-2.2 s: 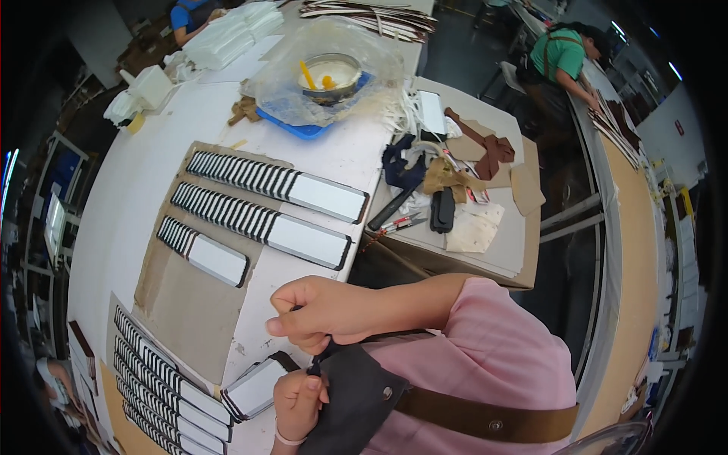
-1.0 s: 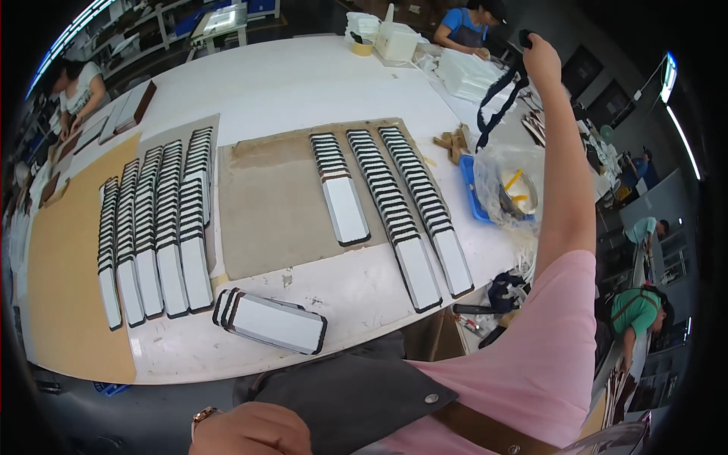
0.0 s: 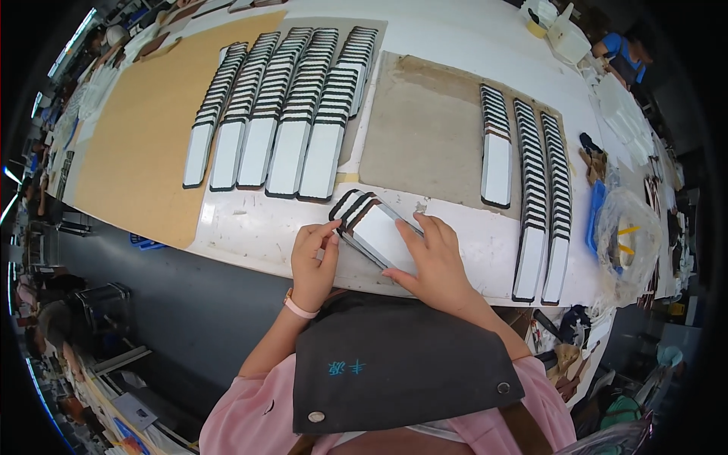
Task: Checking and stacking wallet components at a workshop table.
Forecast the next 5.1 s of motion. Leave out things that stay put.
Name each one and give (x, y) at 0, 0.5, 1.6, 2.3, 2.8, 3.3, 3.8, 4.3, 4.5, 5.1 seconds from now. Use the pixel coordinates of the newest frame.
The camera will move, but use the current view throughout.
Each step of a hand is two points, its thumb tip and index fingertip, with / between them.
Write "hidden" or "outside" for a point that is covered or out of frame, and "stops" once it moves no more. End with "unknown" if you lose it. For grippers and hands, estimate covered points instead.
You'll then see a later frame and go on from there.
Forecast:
stack of white wallet panels, brown-edged top: (380, 235) (383, 236) (384, 236) (383, 235) (390, 235) (391, 239) stops
left hand: (335, 239)/(338, 222) (346, 235)/(348, 225) (346, 220)/(340, 222) (346, 221)/(339, 224) (360, 230)/(349, 233) (337, 221)/(336, 215) (338, 222)/(342, 216) (342, 223)/(343, 215) (345, 223)/(344, 218) (351, 217)/(345, 220)
right hand: (390, 271)/(403, 224) (389, 273)/(401, 235) (387, 269)/(402, 236) (386, 268)/(401, 239) (389, 267)/(404, 229) (395, 274)/(407, 237) (395, 273)/(408, 236) (392, 272)/(405, 237) (392, 273)/(406, 238) (392, 269)/(406, 229)

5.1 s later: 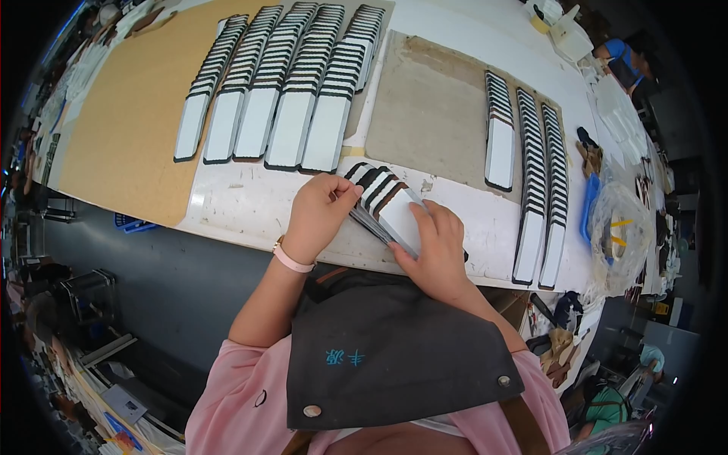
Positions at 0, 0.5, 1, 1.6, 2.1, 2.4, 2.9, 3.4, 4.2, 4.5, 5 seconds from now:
stack of white wallet panels, brown-edged top: (403, 216) (405, 219) (406, 219) (405, 220) (406, 221) (406, 221) (405, 222) (404, 223) (448, 207) (483, 185) (483, 177)
left hand: (358, 192)/(350, 195) (343, 193)/(342, 190) (351, 198)/(344, 196) (366, 208)/(356, 217) (351, 204)/(343, 196) (348, 198)/(343, 196) (381, 221)/(369, 218) (359, 204)/(360, 218) (428, 194)/(418, 182) (480, 169)/(471, 160) (476, 165)/(466, 156)
right hand: (398, 247)/(415, 206) (404, 253)/(415, 214) (406, 255)/(417, 216) (400, 255)/(416, 206) (404, 258)/(418, 214) (404, 258)/(418, 214) (398, 257)/(416, 213) (399, 257)/(414, 217) (456, 211)/(459, 179) (497, 175)/(512, 159) (495, 172)/(503, 156)

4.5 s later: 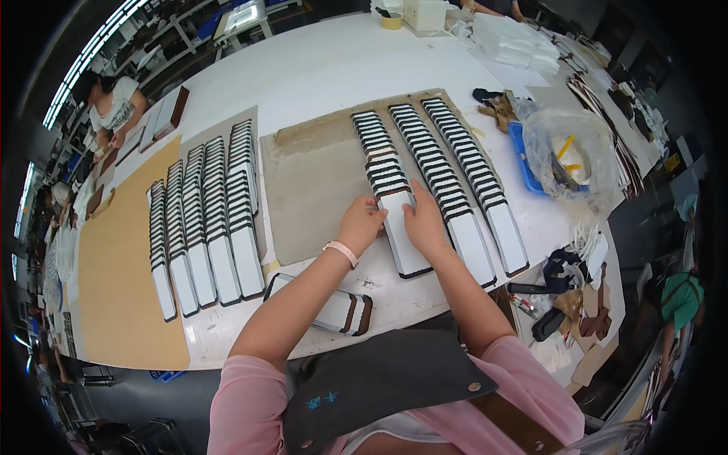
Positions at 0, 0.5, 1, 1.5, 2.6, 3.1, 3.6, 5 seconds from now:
stack of white wallet panels, black-edged top: (332, 309) (332, 309) (332, 309) (332, 309) (332, 309) (311, 294) (310, 299) (321, 302)
left hand: (387, 211)/(379, 206) (389, 206)/(377, 203) (387, 207)/(376, 203) (377, 208)/(376, 195) (337, 228)/(340, 206) (278, 300)/(277, 286) (277, 302)/(275, 290) (286, 299)/(285, 304)
right hand: (405, 206)/(412, 181) (410, 200)/(411, 180) (407, 203)/(412, 182) (386, 228)/(408, 195) (376, 232)/(403, 204) (334, 321)/(327, 281) (342, 322)/(326, 285) (346, 303)/(329, 281)

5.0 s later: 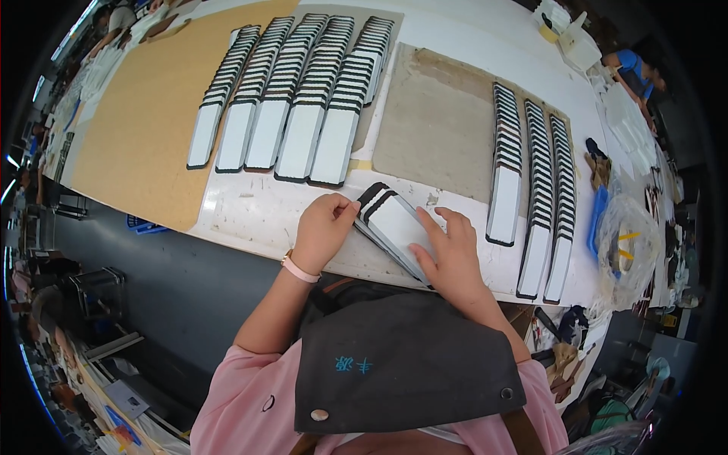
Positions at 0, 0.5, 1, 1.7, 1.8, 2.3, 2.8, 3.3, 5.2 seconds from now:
stack of white wallet panels, black-edged top: (399, 230) (399, 229) (401, 230) (403, 230) (403, 230) (406, 231) (408, 237) (408, 237) (415, 242)
left hand: (357, 207)/(349, 212) (364, 211)/(356, 215) (371, 225)/(359, 232) (354, 205)/(353, 202) (358, 205)/(353, 206) (363, 209)/(356, 200) (345, 209)/(350, 201) (354, 215)/(352, 201) (357, 214)/(357, 212)
right hand: (422, 244)/(421, 213) (400, 265)/(407, 222) (406, 267)/(414, 227) (405, 265)/(412, 226) (403, 266)/(412, 226) (402, 264)/(413, 224) (411, 273)/(420, 236) (407, 274)/(418, 232) (417, 278)/(429, 239)

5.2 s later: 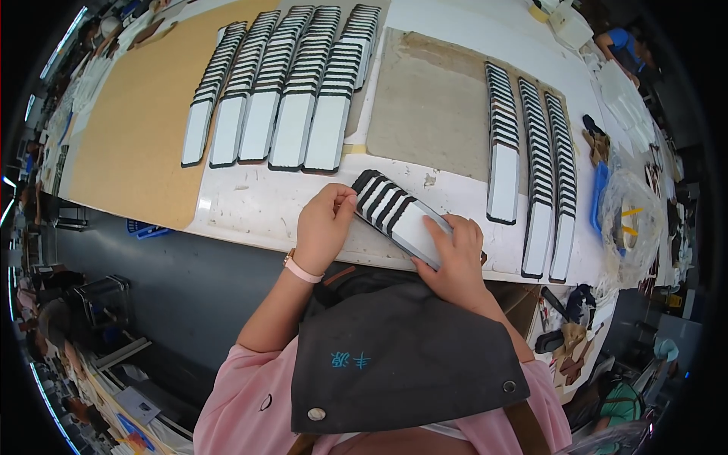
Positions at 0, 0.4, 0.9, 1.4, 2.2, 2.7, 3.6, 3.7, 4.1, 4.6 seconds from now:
stack of white wallet panels, black-edged top: (414, 224) (415, 224) (416, 225) (416, 223) (499, 207) (498, 213) (504, 204) (502, 212) stops
stack of white wallet panels, dark-edged: hidden hidden hidden hidden (435, 224) (435, 224) (435, 224) (435, 224) (435, 224) (398, 211)
left hand: (354, 199)/(353, 197) (346, 199)/(347, 191) (353, 200)/(345, 199) (363, 201)/(352, 189) (483, 185)/(472, 167) (478, 191)/(472, 164) (455, 183)/(458, 156) (427, 171)/(430, 150) (400, 158)/(408, 143) (341, 200)/(350, 187)
right hand: (419, 261)/(428, 220) (421, 263)/(430, 222) (418, 264)/(430, 223) (417, 252)/(428, 224) (501, 210)/(513, 189) (497, 210)/(507, 194) (472, 219)/(505, 199) (476, 219)/(508, 200) (475, 216)/(506, 199) (405, 236)/(424, 201)

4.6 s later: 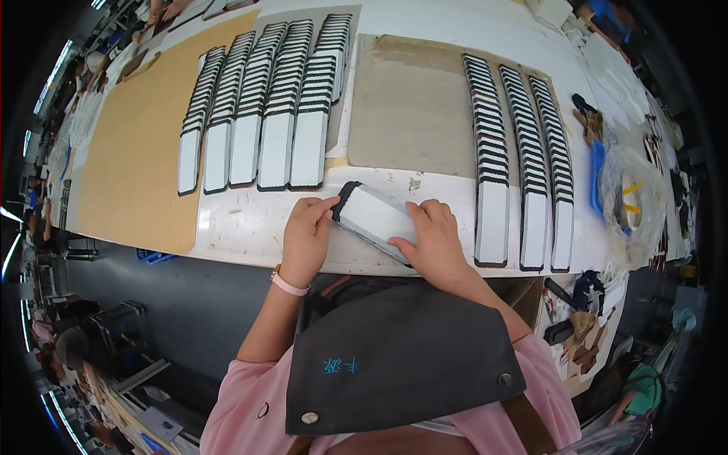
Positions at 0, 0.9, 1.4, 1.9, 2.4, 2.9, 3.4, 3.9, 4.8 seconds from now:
left hand: (328, 213)/(336, 200) (334, 213)/(331, 210) (337, 208)/(333, 213) (338, 209)/(333, 216) (342, 212)/(340, 217) (351, 218)/(344, 227) (329, 214)/(331, 206) (338, 209)/(331, 208) (332, 212)/(332, 202)
right hand: (395, 243)/(410, 206) (420, 220)/(413, 212) (420, 221)/(412, 211) (391, 257)/(393, 206) (394, 257)/(392, 215) (396, 255)/(395, 216) (398, 257)/(396, 219) (398, 257)/(396, 220) (405, 262)/(405, 223)

